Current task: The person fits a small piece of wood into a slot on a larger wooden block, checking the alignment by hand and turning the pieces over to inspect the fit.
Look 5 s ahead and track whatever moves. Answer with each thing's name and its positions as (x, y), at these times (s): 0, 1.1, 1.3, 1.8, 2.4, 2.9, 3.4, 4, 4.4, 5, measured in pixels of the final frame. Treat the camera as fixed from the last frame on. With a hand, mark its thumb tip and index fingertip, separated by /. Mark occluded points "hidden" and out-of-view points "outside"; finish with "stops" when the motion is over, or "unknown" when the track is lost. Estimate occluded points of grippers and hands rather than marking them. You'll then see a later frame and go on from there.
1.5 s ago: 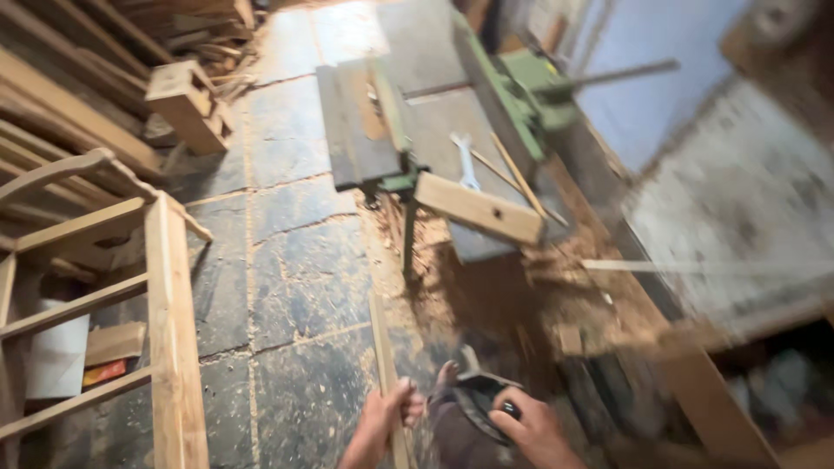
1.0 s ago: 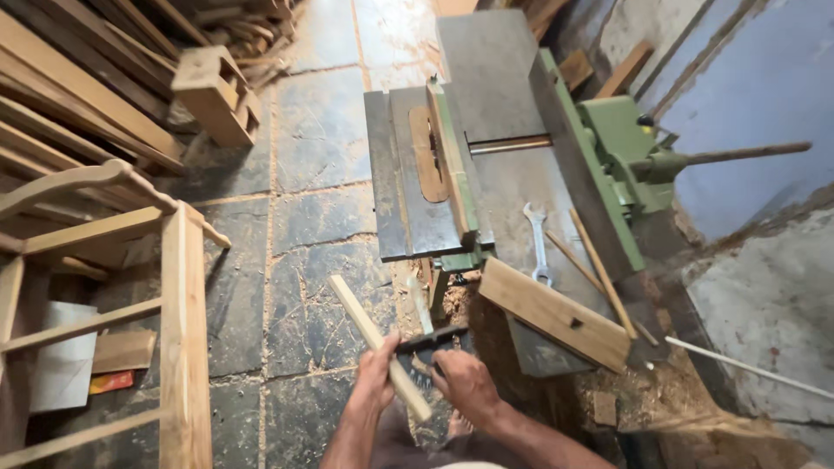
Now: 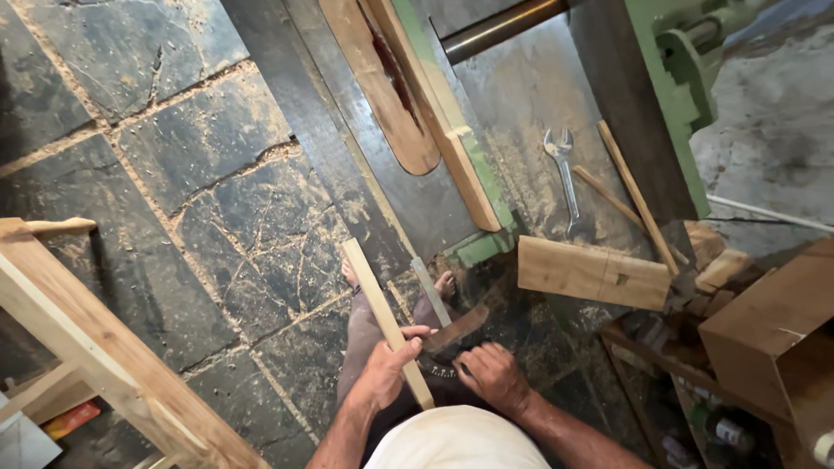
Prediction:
thin wooden strip: (390, 326) (363, 308) (351, 308) (348, 297) (355, 293) (356, 284) (352, 282) (349, 281) (351, 281) (360, 278)
black miter gauge: (456, 344) (433, 318) (419, 294) (417, 287) (421, 286) (420, 283) (417, 282) (416, 283) (417, 283) (424, 282)
left hand: (420, 342)/(426, 331) (387, 314)/(402, 310) (369, 306)/(381, 302) (387, 307)/(377, 294) (389, 304)/(384, 293) (388, 297)/(386, 287) (385, 294)/(387, 286) (382, 293)/(387, 286) (383, 294)/(388, 287) (389, 293)/(392, 286)
right hand: (460, 371)/(463, 363) (436, 340)/(442, 336) (425, 318)/(429, 310) (419, 315)/(426, 294) (426, 318)/(432, 294) (440, 310)/(441, 307) (439, 306)/(438, 309) (441, 310)/(443, 313) (438, 310)/(439, 313) (446, 310)/(448, 314)

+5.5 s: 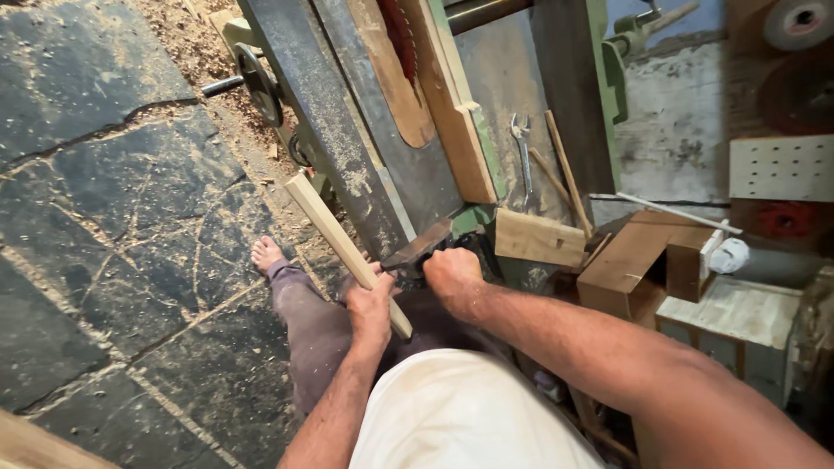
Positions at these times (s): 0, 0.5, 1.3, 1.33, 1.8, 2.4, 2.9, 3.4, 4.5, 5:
thin wooden strip: (351, 255) (358, 256) (358, 253) (356, 249) (355, 256) (343, 261) (343, 259) (352, 263) (373, 198) (326, 213)
black miter gauge: (420, 257) (423, 258) (424, 257) (420, 254) (424, 260) (418, 264) (417, 261) (420, 268) (456, 249) (456, 249)
left hand: (391, 269)/(386, 263) (395, 273)/(392, 266) (395, 276)/(384, 269) (395, 275)/(384, 268) (394, 275)/(386, 267) (388, 279)/(385, 272) (387, 279)/(382, 270) (389, 284)/(382, 272) (447, 222)/(445, 197) (424, 209)/(413, 197)
right hand: (443, 279)/(441, 280) (446, 285)/(448, 282) (447, 280)/(449, 278) (447, 279)/(448, 279) (453, 286)/(451, 281) (442, 284)/(445, 280) (440, 283)/(440, 284) (440, 295)/(446, 286) (467, 271)/(464, 256) (434, 277)/(431, 286)

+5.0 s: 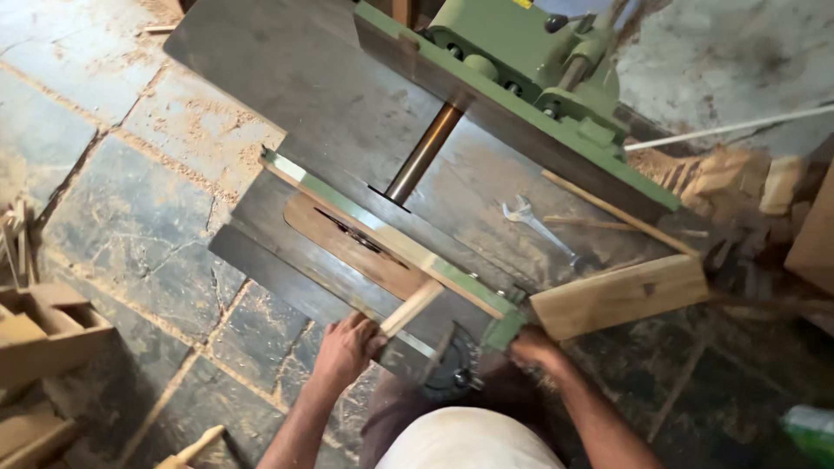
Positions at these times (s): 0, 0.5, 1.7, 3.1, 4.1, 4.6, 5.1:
thin wooden strip: (378, 336) (363, 340) (363, 340) (278, 355) hidden hidden hidden
green saw fence with wooden face: (388, 238) (371, 232) (324, 175) (354, 211) stops
left hand: (385, 339)/(378, 330) (254, 142)/(244, 144) (216, 109)/(226, 114) (277, 382)/(275, 373) unknown
right hand: (509, 346)/(512, 355) (511, 329)/(512, 330) (459, 285)/(462, 280) (466, 301)/(461, 305) (470, 343)/(459, 337) outside outside

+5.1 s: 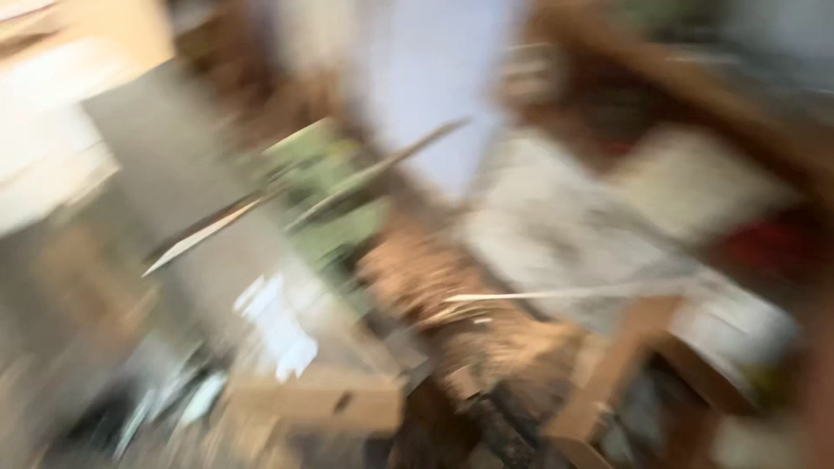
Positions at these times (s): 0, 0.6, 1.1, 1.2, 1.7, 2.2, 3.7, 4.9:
thin wooden strip: hidden outside (115, 350) (118, 362) (106, 359) (104, 334) (95, 323) (82, 401)
black miter gauge: (150, 323) (150, 323) (150, 323) (150, 323) (134, 344) (136, 331) (118, 311) (41, 387)
left hand: (156, 430)/(148, 436) outside (68, 372)/(72, 350) (65, 373)/(75, 351) (88, 371)/(81, 338) (75, 348)/(83, 319) (61, 339)/(75, 307) (10, 445)/(26, 405)
right hand: (603, 138)/(642, 109) (495, 219)/(512, 190) (124, 398)/(122, 376) (90, 395)/(85, 358) (87, 362)/(91, 323) (91, 341)/(104, 303) (76, 330)/(99, 292) (92, 385)/(142, 328)

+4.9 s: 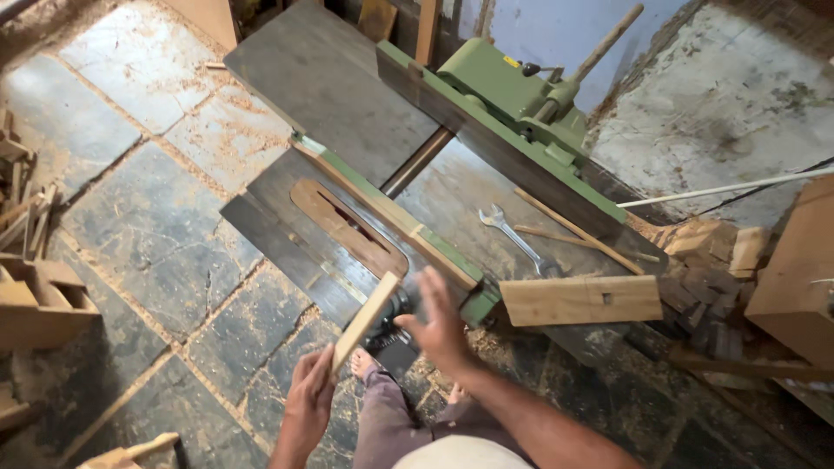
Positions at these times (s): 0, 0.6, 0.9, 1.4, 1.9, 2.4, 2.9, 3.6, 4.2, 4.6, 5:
thin wooden strip: (348, 343) (432, 443) (425, 468) (479, 441) (512, 451) (450, 386) (397, 373) (367, 315) (365, 309) (356, 314) (359, 319)
left hand: (334, 378)/(333, 348) outside/(415, 440) outside/(410, 465) (356, 465)/outside outside (485, 434)/(481, 408) (392, 415)/(382, 396) (346, 318)/(346, 325) (351, 334)/(347, 316) (351, 344)/(349, 319) (355, 351)/(343, 320)
right hand: (392, 324)/(412, 274) (510, 375)/(489, 367) (518, 390)/(497, 394) (576, 401)/(571, 383) (612, 413)/(609, 399) (516, 456)/(514, 438) (518, 444)/(511, 435) (411, 373)/(409, 359) (378, 345)/(371, 307) (370, 336)/(362, 304) (357, 346)/(359, 313)

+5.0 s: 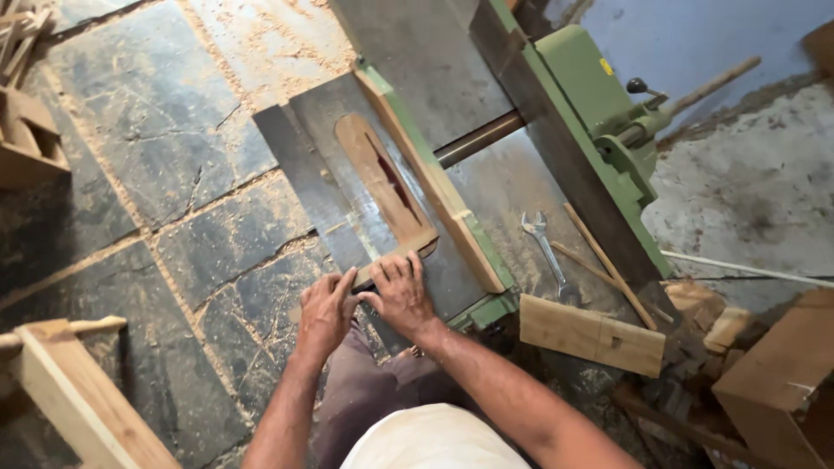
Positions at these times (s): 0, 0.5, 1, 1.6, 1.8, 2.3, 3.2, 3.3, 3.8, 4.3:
thin wooden strip: (369, 271) (368, 269) (368, 266) (369, 264) (370, 263) (369, 262) (370, 264) (404, 285) (602, 270) (517, 214)
black miter gauge: (388, 283) (389, 278) (391, 276) (391, 276) (392, 274) (389, 273) (408, 277) (421, 281) stops
left hand: (357, 302)/(351, 268) (351, 296)/(347, 271) (351, 290)/(348, 266) (348, 291)/(347, 262) (346, 291)/(347, 262) (346, 288)/(348, 260) (360, 292)/(355, 265) (385, 317)/(384, 287) (311, 356)/(303, 335) (301, 374)/(297, 355)
right hand: (361, 297)/(371, 265) (357, 292)/(372, 262) (357, 289)/(371, 258) (356, 289)/(372, 258) (357, 287)/(371, 258) (357, 283)/(371, 256) (419, 282)/(433, 258) (465, 278)/(469, 254) (678, 296)/(662, 278) (529, 222)/(535, 206)

